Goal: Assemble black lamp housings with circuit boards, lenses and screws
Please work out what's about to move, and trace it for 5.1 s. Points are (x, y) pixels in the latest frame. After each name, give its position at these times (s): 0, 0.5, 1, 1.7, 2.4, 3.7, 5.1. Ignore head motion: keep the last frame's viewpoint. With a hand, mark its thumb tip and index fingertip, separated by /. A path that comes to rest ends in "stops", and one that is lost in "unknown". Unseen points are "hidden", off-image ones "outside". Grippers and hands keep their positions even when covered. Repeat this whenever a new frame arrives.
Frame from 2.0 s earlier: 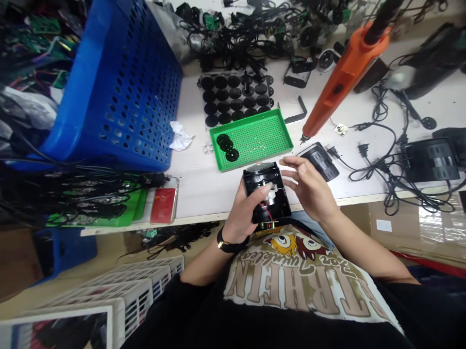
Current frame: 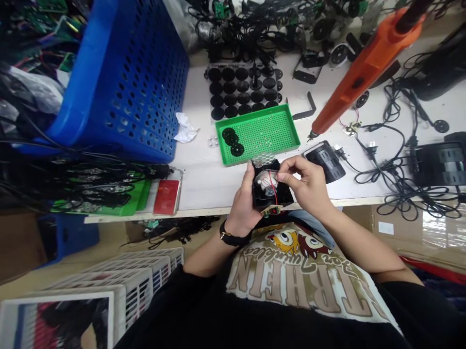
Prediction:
left hand: (250, 161)/(272, 165) (252, 161)/(273, 171) (251, 163)/(274, 171) (255, 162)/(273, 167) (269, 176)/(263, 160) (266, 192)/(254, 162) (271, 187)/(260, 165)
right hand: (276, 172)/(281, 176) (272, 171)/(276, 175) (273, 172)/(276, 175) (275, 174)/(280, 178) (274, 186)/(282, 176) (270, 195)/(271, 170) (278, 184)/(272, 170)

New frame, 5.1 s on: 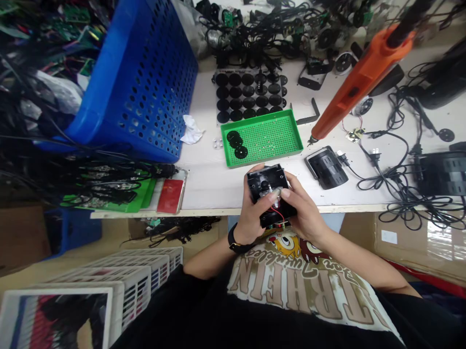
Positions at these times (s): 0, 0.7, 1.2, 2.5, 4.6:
black lamp housing with circuit board and cord: (271, 194) (270, 194) (255, 177) (253, 205) (245, 161)
left hand: (274, 190)/(263, 168) (278, 190)/(262, 168) (255, 163)/(256, 163) (262, 225)/(248, 178) (287, 176)/(211, 140)
right hand: (280, 187)/(274, 173) (274, 186)/(274, 172) (269, 216)/(281, 187) (270, 228)/(280, 212) (282, 171)/(282, 175)

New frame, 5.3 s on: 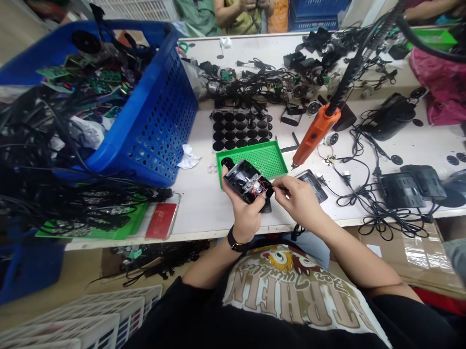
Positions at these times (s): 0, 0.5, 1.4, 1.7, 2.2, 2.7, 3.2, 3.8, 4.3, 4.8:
black lamp housing with circuit board and cord: (248, 182) (247, 185) (260, 182) (272, 186) (276, 190) (280, 197) (284, 201) (269, 201) (266, 202) (264, 201)
black lamp housing cover half: (312, 185) (312, 185) (312, 185) (312, 185) (312, 185) (310, 187) (321, 197) (287, 199) (283, 200) (280, 200)
left hand: (271, 190)/(223, 165) (271, 191)/(220, 175) (273, 192)/(247, 163) (282, 198)/(266, 167) (285, 201)/(270, 174) (264, 184)/(272, 175) (266, 184)/(278, 177) (253, 193)/(264, 179) (256, 200)/(260, 181) (263, 205)/(260, 182)
right hand: (276, 188)/(271, 190) (272, 187)/(270, 188) (280, 201)/(274, 197) (292, 196)/(289, 193) (314, 200)/(326, 187) (308, 199)/(320, 184) (315, 215)/(336, 195) (282, 215)/(299, 192) (280, 218)/(297, 194) (278, 220)/(294, 195)

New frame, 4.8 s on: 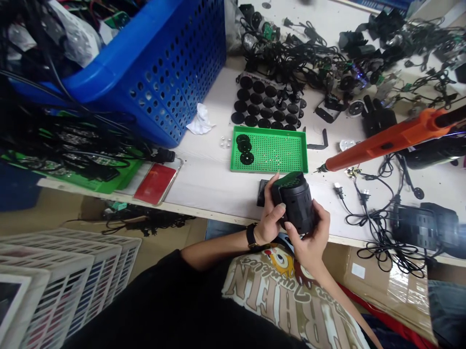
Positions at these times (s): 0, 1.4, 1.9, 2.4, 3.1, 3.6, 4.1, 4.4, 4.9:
black lamp housing with circuit board and cord: (279, 199) (282, 189) (283, 190) (274, 190) (277, 202) (279, 199) (295, 199) (301, 215) (306, 218)
black lamp housing cover half: (297, 204) (291, 185) (293, 187) (283, 188) (290, 200) (292, 195) (307, 196) (313, 213) (317, 217)
left hand: (280, 205)/(279, 176) (291, 184)/(290, 179) (286, 180)/(291, 178) (283, 183)/(280, 179) (281, 218)/(282, 178) (289, 208)/(288, 185) (314, 218)/(305, 191) (314, 235)/(303, 197) (318, 228)/(298, 199)
right hand: (287, 222)/(313, 202) (284, 218)/(315, 188) (301, 214)/(303, 215) (297, 212)/(296, 223) (297, 227)/(291, 210) (290, 215)/(303, 214) (321, 210)/(315, 194) (324, 205)/(302, 190) (325, 215)/(308, 194)

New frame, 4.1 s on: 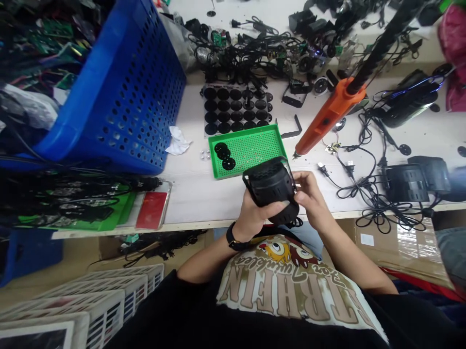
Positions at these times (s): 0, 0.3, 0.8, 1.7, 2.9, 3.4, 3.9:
black lamp housing with circuit board and cord: (270, 191) (279, 204) (287, 205) (303, 219) (273, 187) (281, 217) (277, 210)
black lamp housing cover half: (272, 186) (280, 199) (288, 200) (303, 223) (270, 188) (283, 220) (280, 212)
left hand: (287, 204)/(280, 181) (294, 218)/(281, 186) (298, 211)/(279, 189) (301, 238)/(292, 206) (267, 193)/(277, 183) unknown
right hand: (292, 194)/(291, 180) (289, 190)/(275, 181) (298, 197)/(285, 182) (309, 237)/(309, 204) (300, 198)/(292, 182) (322, 190)/(287, 195) (328, 184)/(290, 196)

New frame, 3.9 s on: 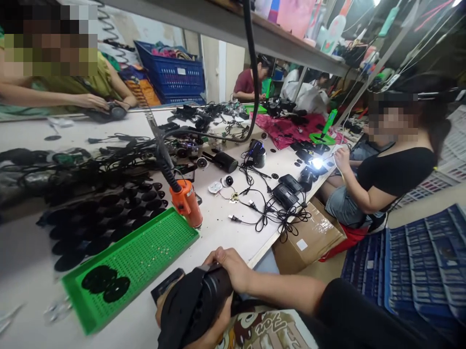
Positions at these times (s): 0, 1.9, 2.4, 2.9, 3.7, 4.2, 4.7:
black lamp housing with circuit board and cord: (195, 305) (185, 285) (178, 276) (183, 282) (148, 292) (173, 275) (226, 253)
black lamp housing cover half: (199, 305) (188, 286) (178, 269) (184, 276) (150, 285) (175, 270) (227, 248)
right hand: (220, 245)/(206, 274) (200, 240)/(199, 268) (203, 258)/(193, 265) (202, 280)/(207, 285) (149, 320)/(162, 257) (180, 334)/(179, 274) (255, 256)/(232, 250)

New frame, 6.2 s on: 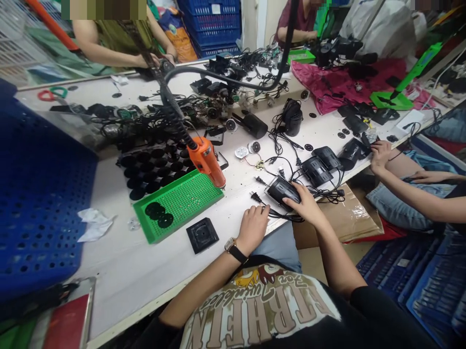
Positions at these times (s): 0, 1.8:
left hand: (267, 218)/(269, 207) (239, 253)/(243, 243)
right hand: (284, 198)/(289, 182) (268, 164)/(270, 160)

